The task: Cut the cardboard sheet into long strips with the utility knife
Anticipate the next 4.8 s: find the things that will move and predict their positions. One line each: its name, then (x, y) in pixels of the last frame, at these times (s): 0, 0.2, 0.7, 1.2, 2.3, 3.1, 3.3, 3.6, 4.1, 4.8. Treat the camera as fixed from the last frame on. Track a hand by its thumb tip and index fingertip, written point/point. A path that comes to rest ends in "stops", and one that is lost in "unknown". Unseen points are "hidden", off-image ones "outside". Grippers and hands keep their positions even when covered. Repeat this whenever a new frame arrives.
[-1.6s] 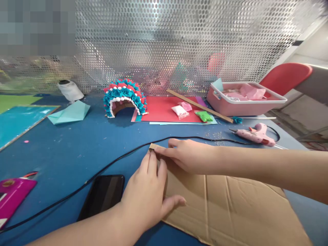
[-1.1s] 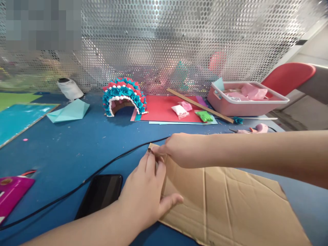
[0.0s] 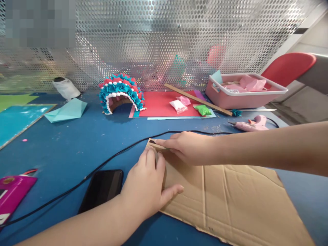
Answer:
mint green utility knife: (153, 142) (151, 143) (150, 144) (149, 145) (156, 147) (163, 149) (164, 150) (167, 150) (172, 152) (187, 157)
right hand: (173, 152)/(153, 142) (169, 152)/(151, 144) (170, 158)/(152, 143) (173, 155)/(152, 145) (182, 152)/(161, 151) (193, 157)/(165, 149) (194, 158)/(167, 149) (199, 158)/(169, 150) (210, 159)/(175, 152) (231, 162)/(191, 157)

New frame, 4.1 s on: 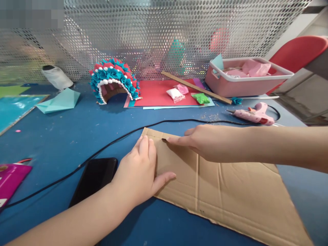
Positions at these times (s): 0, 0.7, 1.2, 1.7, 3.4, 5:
brown cardboard sheet: (214, 184) (213, 182) (214, 183) (194, 170) hidden (181, 162)
mint green utility knife: (165, 140) (181, 145) (196, 149) (215, 147) (200, 154) hidden
left hand: (173, 172)/(152, 144) (175, 174)/(153, 143) (169, 170)/(147, 144) (190, 165)/(168, 127) unknown
right hand: (202, 146)/(168, 140) (224, 149)/(184, 144) (233, 154)/(199, 149) (218, 149)/(192, 134) (237, 175)/(198, 151) unknown

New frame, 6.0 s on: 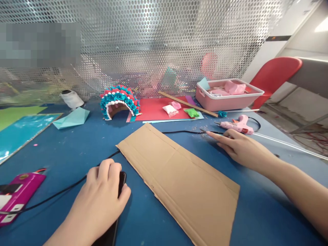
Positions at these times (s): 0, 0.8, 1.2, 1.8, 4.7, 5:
brown cardboard sheet: (175, 173) (175, 173) (177, 175) (182, 139) (166, 125) (168, 97)
mint green utility knife: (205, 132) (239, 148) stops
left hand: (121, 182)/(118, 174) (122, 172)/(121, 164) (169, 167)/(172, 139) (180, 135)/(163, 125) (118, 114)/(123, 114) (120, 105)/(121, 109)
right hand: (220, 142)/(209, 133) (211, 154)/(207, 154) (193, 168)/(205, 163) (227, 135)/(232, 144) (212, 110)/(208, 112) (210, 98)/(213, 104)

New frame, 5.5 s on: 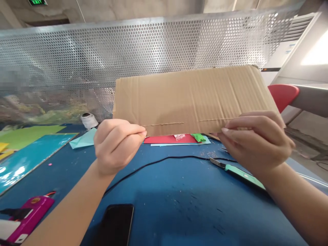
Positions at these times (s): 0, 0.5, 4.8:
brown cardboard sheet: (189, 101) (188, 111) (177, 177)
mint green utility knife: (242, 175) (242, 175) (264, 201)
left hand: (140, 130)/(144, 139) (135, 127)/(143, 127) (147, 202)/(156, 176)
right hand: (223, 128)/(228, 141) (220, 129)/(219, 138) (286, 206)/(262, 197)

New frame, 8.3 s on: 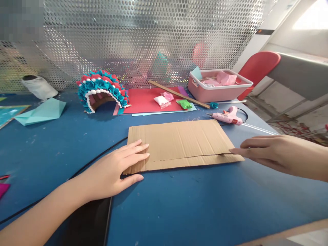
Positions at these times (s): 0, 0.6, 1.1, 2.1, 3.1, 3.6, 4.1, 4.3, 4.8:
brown cardboard sheet: (179, 143) (173, 143) (173, 143) (169, 142) (172, 144) (177, 147) (181, 143) (180, 143) (178, 143)
mint green utility knife: (228, 154) (190, 159) (135, 165) (150, 163) (185, 159) (185, 165) (186, 172) (159, 179) (187, 177)
long cardboard strip: hidden hidden hidden hidden hidden hidden (167, 171) (149, 177) (192, 165)
left hand: (141, 174)/(149, 155) (107, 186)/(109, 174) (106, 186)/(109, 177) (141, 179)/(139, 154) (149, 174)/(148, 147) (145, 158)/(144, 129) (145, 154)/(146, 129) (139, 148)/(142, 128) (144, 159)/(142, 149)
right hand: (250, 154)/(230, 153) (209, 156)/(190, 156) (150, 166)/(140, 163) (163, 164)/(157, 165) (200, 156)/(187, 161) unknown

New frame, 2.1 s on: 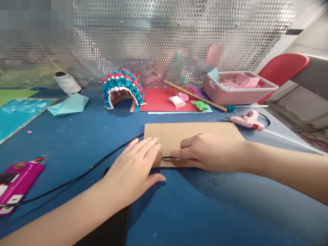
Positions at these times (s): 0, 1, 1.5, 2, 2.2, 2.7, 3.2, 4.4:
brown cardboard sheet: (194, 138) (194, 141) (198, 144) (207, 139) (209, 139) (205, 139) (210, 142) (209, 135)
mint green utility knife: (169, 158) (204, 158) (205, 163) (207, 170) (179, 173) (209, 175) (208, 179) (217, 171)
long cardboard strip: hidden hidden hidden (187, 168) (169, 171) (214, 164) (215, 168) (189, 170)
left hand: (160, 173)/(158, 148) (167, 168)/(165, 143) (163, 153)/(162, 126) (166, 148)/(168, 124) (163, 141)/(168, 122) (168, 152)/(162, 143) (168, 153)/(164, 145) (163, 146)/(162, 132)
right hand: (183, 160)/(175, 160) (221, 157)/(205, 160) unknown

